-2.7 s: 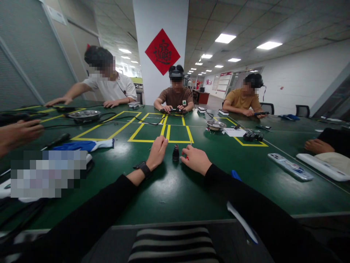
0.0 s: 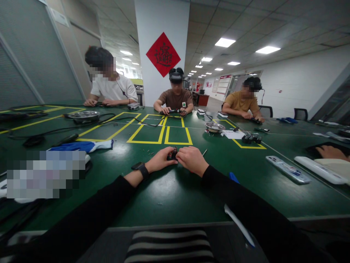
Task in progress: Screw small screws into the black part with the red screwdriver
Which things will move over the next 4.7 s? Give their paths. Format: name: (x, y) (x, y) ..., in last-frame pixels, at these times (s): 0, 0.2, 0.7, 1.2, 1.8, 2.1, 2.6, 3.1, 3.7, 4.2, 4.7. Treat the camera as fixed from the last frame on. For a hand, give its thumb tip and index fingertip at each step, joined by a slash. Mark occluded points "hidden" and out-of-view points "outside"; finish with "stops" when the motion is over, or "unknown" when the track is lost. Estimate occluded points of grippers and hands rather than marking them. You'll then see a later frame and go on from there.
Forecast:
red and black screwdriver: (196, 165) (196, 165) (196, 165) (195, 162) (207, 141) (204, 144) (194, 142) (200, 142) (198, 142) (194, 136) (194, 141)
left hand: (178, 163)/(177, 154) (178, 163)/(177, 154) (178, 163)/(178, 153) (179, 157)/(180, 151) (178, 161)/(179, 146) (178, 161)/(180, 148) (178, 161)/(181, 154) stops
right hand: (177, 158)/(179, 159) (177, 159)/(179, 159) (179, 152)/(183, 154) (195, 171)/(188, 161) (208, 132)/(205, 134) (209, 132)/(203, 138) (196, 137)/(194, 141) (191, 144)/(191, 143) (188, 146)/(188, 144) (189, 142)/(188, 137) (187, 146)/(188, 140)

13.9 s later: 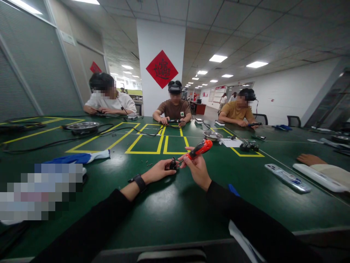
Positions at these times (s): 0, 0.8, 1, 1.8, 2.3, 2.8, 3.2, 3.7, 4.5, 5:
small black part: (172, 165) (173, 164) (173, 164) (173, 165) (173, 164) (165, 154) (138, 146) (118, 147) (123, 145) (125, 138)
red and black screwdriver: (196, 151) (193, 147) (196, 152) (191, 149) (201, 146) (196, 151) (192, 153) (188, 156) stops
left hand: (177, 173)/(180, 167) (177, 170)/(180, 166) (177, 170)/(180, 166) (178, 172)/(180, 166) (178, 171)/(181, 163) (169, 157)/(168, 159) (141, 148)/(137, 148) (118, 149)/(116, 147) (122, 141)/(124, 144) (127, 139)/(127, 137)
right hand: (186, 157)/(187, 149) (187, 156)/(188, 149) (184, 158)/(190, 154) (187, 156)/(187, 148) (198, 150)/(197, 144) (197, 150)/(194, 154) (193, 153)/(189, 157) (188, 155)/(186, 159) stops

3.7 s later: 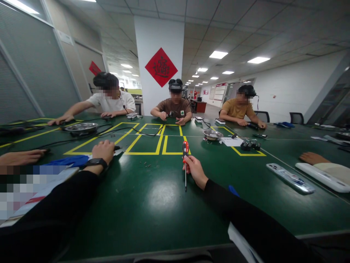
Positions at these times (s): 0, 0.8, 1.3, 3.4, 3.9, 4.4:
small black part: (116, 148) (120, 147) (122, 139) (170, 167) stops
red and black screwdriver: (186, 157) (184, 156) (184, 156) (182, 170) stops
left hand: (116, 151)/(113, 148) (120, 143)/(122, 146) (124, 141)/(124, 139) (177, 170)/(173, 167) (165, 156)/(168, 155) (150, 153)/(154, 156)

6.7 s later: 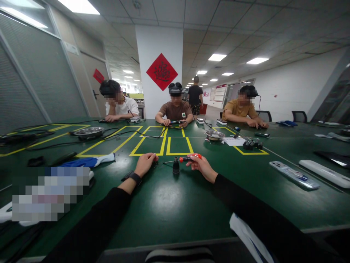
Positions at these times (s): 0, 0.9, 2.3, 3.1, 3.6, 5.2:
red and black screwdriver: (186, 159) (185, 157) (189, 167) (187, 178) stops
small screw: hidden (160, 159) (169, 156) (179, 161) hidden hidden
left hand: (156, 154)/(158, 159) (160, 156)/(160, 159) (168, 157)/(169, 157) (178, 162)/(178, 162) (179, 164)/(180, 164) (173, 160)/(174, 166)
right hand: (192, 157)/(188, 157) (196, 153)/(190, 156) (188, 168)/(194, 168) (182, 163)/(181, 164) (182, 165)/(180, 165) unknown

